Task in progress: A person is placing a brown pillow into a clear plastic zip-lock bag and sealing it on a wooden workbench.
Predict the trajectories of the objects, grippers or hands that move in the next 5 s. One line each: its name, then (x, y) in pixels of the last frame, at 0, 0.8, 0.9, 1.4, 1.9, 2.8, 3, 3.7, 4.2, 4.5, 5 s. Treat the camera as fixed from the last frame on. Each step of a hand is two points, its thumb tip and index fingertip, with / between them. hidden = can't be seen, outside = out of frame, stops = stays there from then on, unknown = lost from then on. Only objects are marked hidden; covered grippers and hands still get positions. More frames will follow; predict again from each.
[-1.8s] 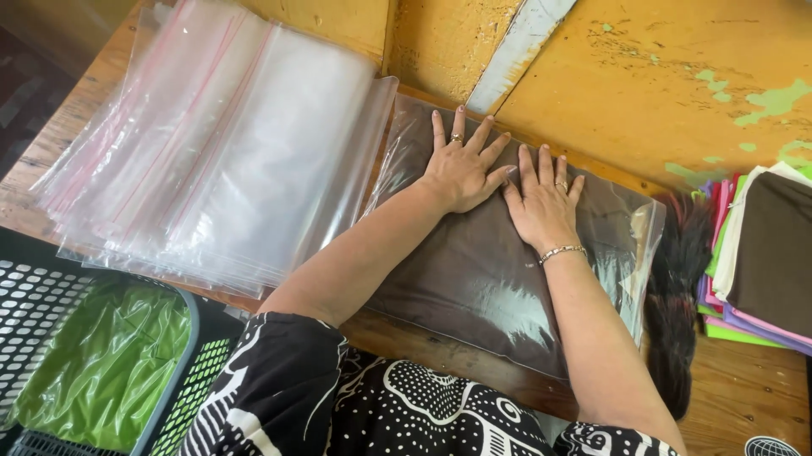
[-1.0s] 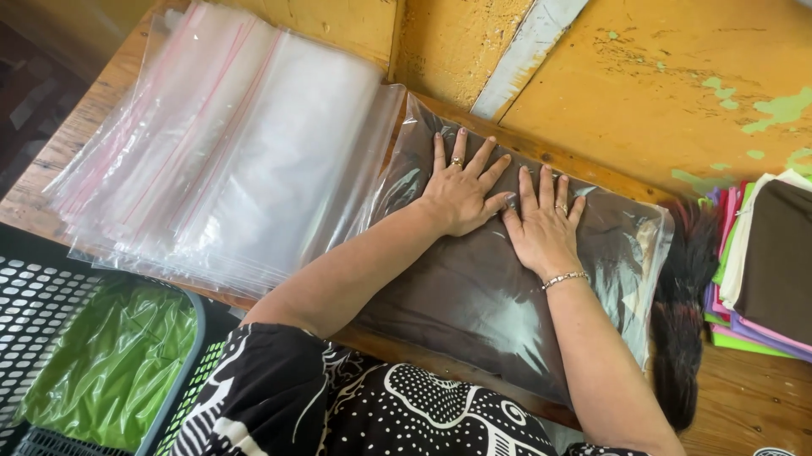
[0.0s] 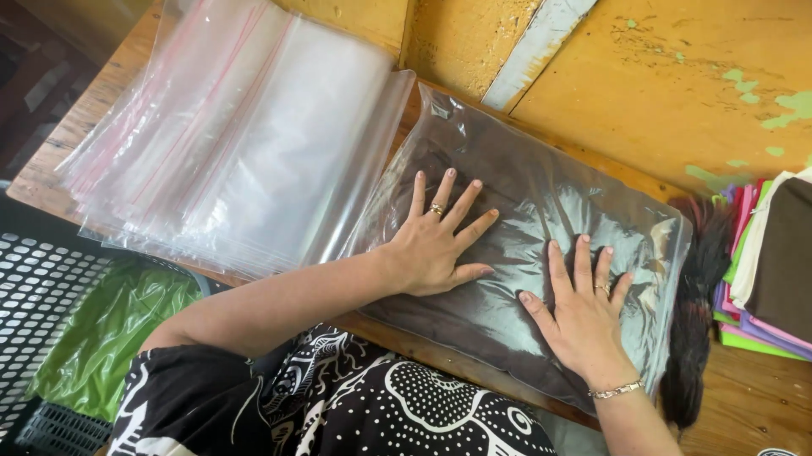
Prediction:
brown pillow in clear zip-lock bag: (518, 251) (524, 245) (521, 242) (526, 237) (518, 242) (496, 230) (489, 238) (493, 228) (484, 229) (480, 225) (478, 222)
left hand: (490, 270)/(494, 211) (493, 274)/(495, 201) (481, 321)/(498, 226) (499, 307)/(520, 227) (592, 325)/(608, 262) (588, 328)/(586, 272) (601, 365)/(586, 308) (614, 254)/(609, 200) (594, 236)/(592, 187) (601, 237)/(603, 186) (596, 246)/(591, 184)
right hand: (522, 294)/(553, 244) (634, 290)/(677, 267) (651, 309)/(683, 297) (642, 370)/(635, 348) (584, 367)/(617, 338) (584, 324)/(601, 291) (591, 331)/(624, 293) (548, 272)/(576, 222) (570, 284)/(595, 232) (553, 309)/(566, 266) (537, 366)/(565, 331)

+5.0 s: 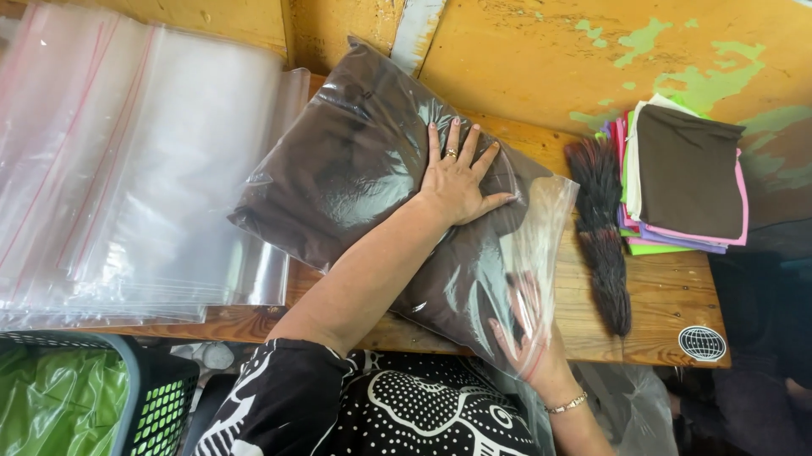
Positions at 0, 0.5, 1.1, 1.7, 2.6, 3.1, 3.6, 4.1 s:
brown pillow in clear zip-lock bag: (406, 203) (408, 201) (404, 202) (406, 207) (433, 243) (428, 241) (422, 245) (421, 245)
left hand: (515, 197)/(497, 144) (513, 198)/(496, 146) (513, 195)/(495, 147) (506, 185)/(488, 141) (494, 198)/(478, 147) (489, 183)/(469, 147) (486, 192)/(469, 142) (487, 195)/(470, 144)
right hand: (494, 322)/(509, 282) (553, 333)/(527, 321) (489, 341)/(491, 326) (517, 336)/(520, 327) (502, 298)/(556, 247) (456, 292)/(496, 246) (497, 292)/(515, 254) (540, 297)/(567, 270)

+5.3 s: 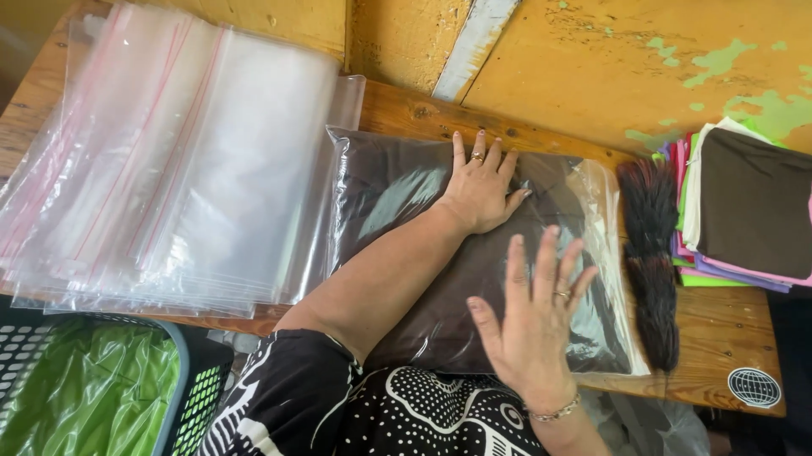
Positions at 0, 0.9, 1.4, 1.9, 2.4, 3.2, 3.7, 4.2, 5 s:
left hand: (530, 189)/(514, 150) (658, 226)/(666, 167) (518, 202)/(496, 159) (515, 208)/(493, 158) (516, 198)/(491, 156) (647, 161)/(617, 141) (560, 172)/(538, 159) (556, 164)/(535, 161) (579, 149)/(553, 154)
right hand: (475, 299)/(525, 237) (449, 292)/(488, 258) (449, 292)/(488, 246) (515, 222)/(540, 182) (510, 222)/(535, 186) (507, 230)/(525, 197) (568, 211)/(579, 188) (598, 252)/(611, 231) (601, 166)/(600, 168)

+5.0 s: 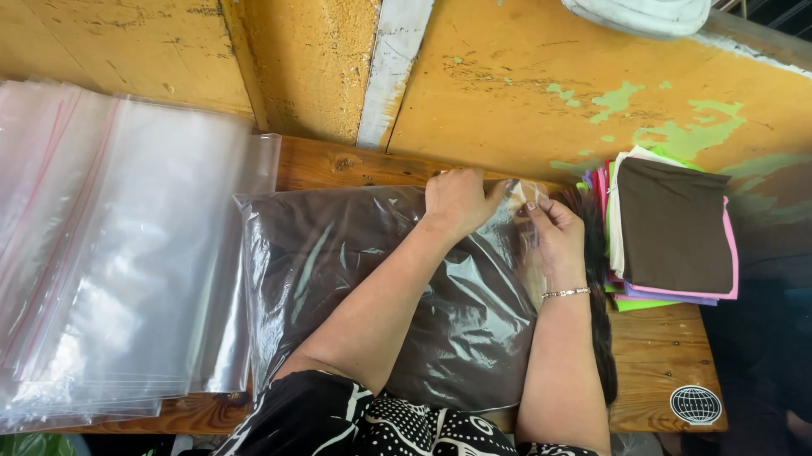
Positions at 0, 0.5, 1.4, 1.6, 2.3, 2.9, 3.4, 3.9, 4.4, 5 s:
left hand: (499, 189)/(479, 192) (524, 192)/(494, 191) (529, 202)/(521, 215) (535, 208)/(528, 206) (531, 206)/(534, 200) (533, 203)/(534, 202) (538, 200)/(538, 195) (533, 208)/(534, 205) (533, 212)/(533, 209) (533, 207)/(536, 202)
right hand: (526, 199)/(525, 201) (519, 220)/(526, 206) (529, 224)/(534, 236) (530, 223)/(534, 235) (527, 223)/(534, 232) (526, 223)/(533, 231) (535, 217)/(543, 212) (531, 220)/(540, 214) (533, 220)/(542, 215) (533, 215)/(535, 210)

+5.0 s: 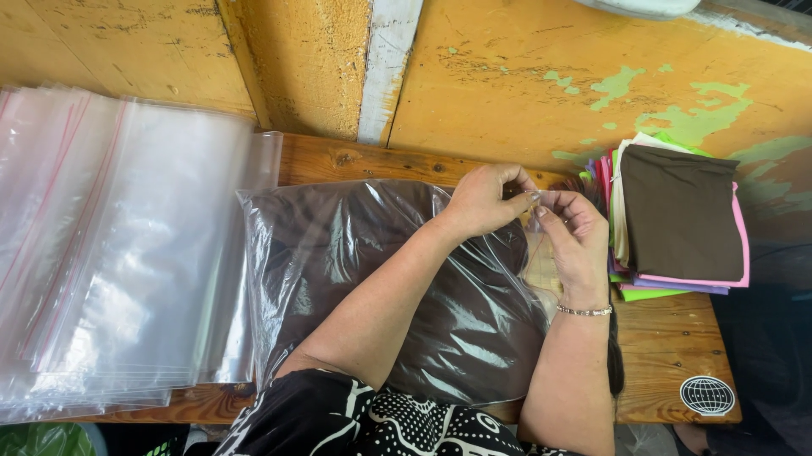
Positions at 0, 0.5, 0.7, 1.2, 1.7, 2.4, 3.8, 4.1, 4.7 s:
left hand: (532, 199)/(535, 194) (537, 198)/(536, 193) (541, 192)/(537, 192) (533, 189)/(536, 187) (531, 208)/(532, 204) (530, 203)/(524, 202) (522, 208)/(519, 201) (525, 215)/(523, 209) (525, 216)/(521, 207)
right hand: (532, 207)/(535, 202) (532, 204)/(534, 202) (531, 200)/(529, 200) (531, 223)/(535, 218) (531, 217)/(533, 214) (526, 231)/(533, 223) (532, 233)/(531, 230) (523, 226)/(522, 229) (531, 247)/(531, 247)

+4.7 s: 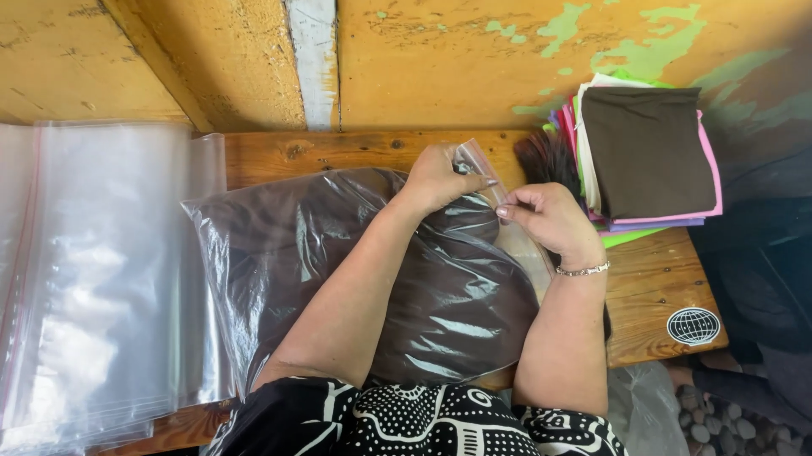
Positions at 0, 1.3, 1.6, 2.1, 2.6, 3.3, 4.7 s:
right hand: (500, 215)/(500, 215) (511, 233)/(515, 231) (507, 233)/(511, 227) (500, 209)/(495, 202) (501, 206)/(506, 205) (496, 199)/(496, 196) (502, 207)/(502, 211)

